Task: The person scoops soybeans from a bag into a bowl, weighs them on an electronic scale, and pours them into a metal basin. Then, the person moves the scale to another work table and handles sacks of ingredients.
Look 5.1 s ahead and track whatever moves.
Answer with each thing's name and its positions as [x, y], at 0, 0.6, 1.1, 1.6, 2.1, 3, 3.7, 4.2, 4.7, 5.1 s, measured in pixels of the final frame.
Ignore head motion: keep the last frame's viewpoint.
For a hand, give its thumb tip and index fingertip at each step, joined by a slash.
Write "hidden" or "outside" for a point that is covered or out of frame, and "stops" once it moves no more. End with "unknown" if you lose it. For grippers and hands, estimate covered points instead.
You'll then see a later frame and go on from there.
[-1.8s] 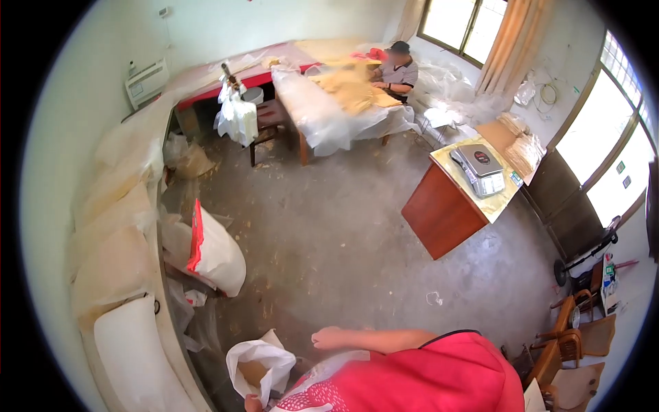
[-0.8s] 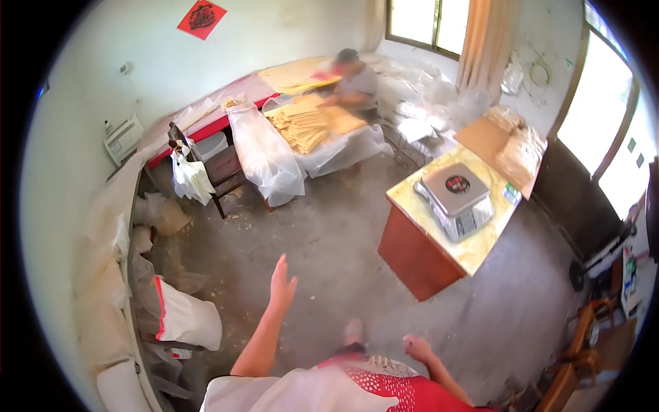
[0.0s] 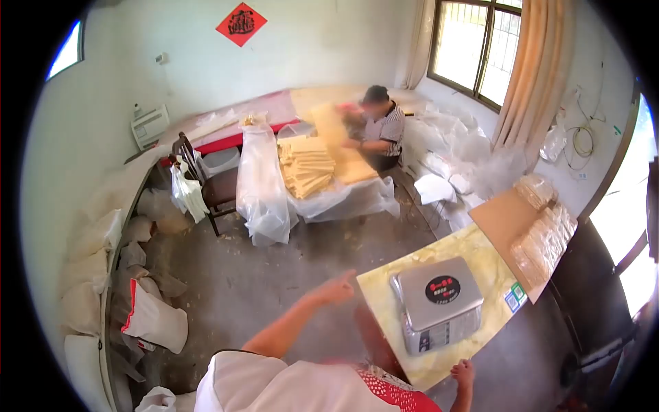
silver electronic scale: [438, 304] [438, 304] [437, 301] [435, 302] [396, 320] outside outside hidden hidden hidden
left hand: [350, 291]/[352, 271] [387, 218]/[383, 198] [389, 248]/[389, 235] [407, 303]/[400, 306] [359, 318]/[352, 324] outside unknown
right hand: [458, 365]/[458, 361] [489, 295]/[487, 295] [475, 286]/[473, 290] [473, 287]/[465, 290] [443, 308]/[438, 310] [217, 397]/[219, 399] outside outside unknown

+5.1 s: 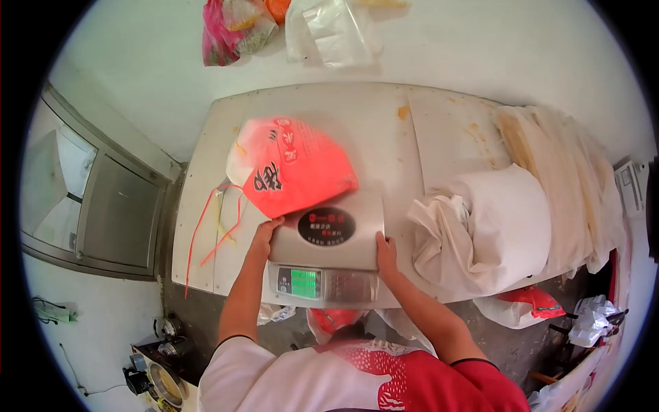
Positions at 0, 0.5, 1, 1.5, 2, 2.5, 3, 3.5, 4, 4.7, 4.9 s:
silver electronic scale: [326, 245] [342, 274] [343, 258] [344, 257] [342, 247] [360, 258] stops
small red and white printed bag with drawstring: [293, 165] [293, 165] [293, 165] [291, 155] [244, 153] [218, 161] [237, 176] [253, 210] [366, 364] stops
left hand: [282, 218]/[282, 219] [297, 262]/[292, 261] [290, 223]/[282, 226] [286, 168]/[283, 169] [194, 170]/[197, 169] [173, 178]/[165, 170] [188, 193]/[178, 182] [207, 214]/[196, 198] [341, 219]/[341, 199] [488, 279]/[507, 264] [492, 286]/[509, 270]
right hand: [381, 234]/[382, 238] [396, 267]/[397, 268] [398, 252]/[400, 254] [394, 265]/[401, 265] [393, 249]/[400, 250] [391, 256]/[400, 255] [588, 342]/[592, 343] [557, 389]/[561, 388] unknown

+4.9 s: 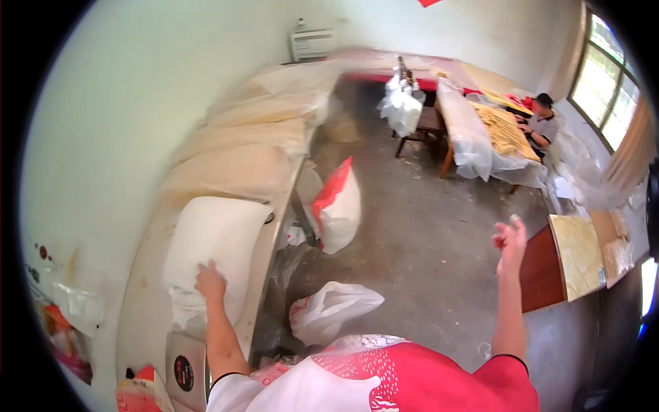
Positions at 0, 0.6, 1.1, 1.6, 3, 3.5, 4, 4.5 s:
right hand: [509, 226]/[512, 217] [476, 232]/[477, 223] [497, 239]/[499, 231] [493, 245]/[495, 236] [396, 262]/[394, 247] [439, 265]/[441, 250] [493, 242]/[510, 227] [472, 261]/[495, 243]

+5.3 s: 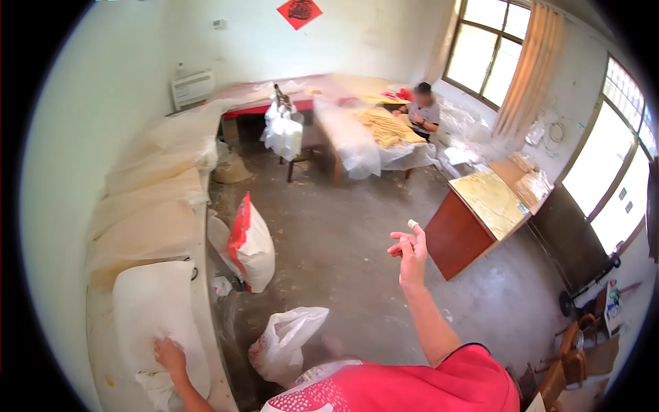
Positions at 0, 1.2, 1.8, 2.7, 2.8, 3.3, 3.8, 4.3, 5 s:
left hand: [173, 347]/[168, 343] [169, 380]/[156, 375] outside outside outside outside outside outside outside
right hand: [407, 237]/[412, 223] [359, 292]/[356, 279] [323, 303]/[317, 293] [354, 326]/[344, 322] [347, 335]/[337, 332] [329, 361]/[319, 358] [310, 367]/[302, 361] [297, 346]/[290, 342] [299, 340]/[293, 336]

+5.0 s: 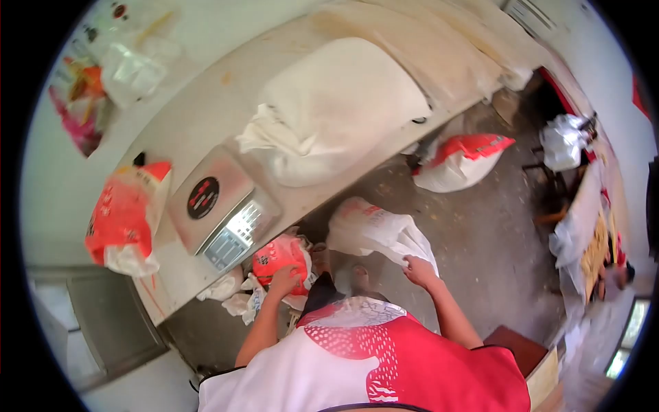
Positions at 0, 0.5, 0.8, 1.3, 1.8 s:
white woven sack with faint red print: [379, 231] [382, 233] [380, 236] [366, 238] [356, 261]
left hand: [298, 276]/[297, 267] [310, 250]/[312, 242] [363, 241]/[360, 227] [348, 229]/[345, 220] [337, 265]/[332, 263]
right hand: [405, 268]/[406, 259] [396, 245]/[405, 247] [367, 246]/[373, 235] [409, 234]/[422, 214] [397, 265]/[400, 269]

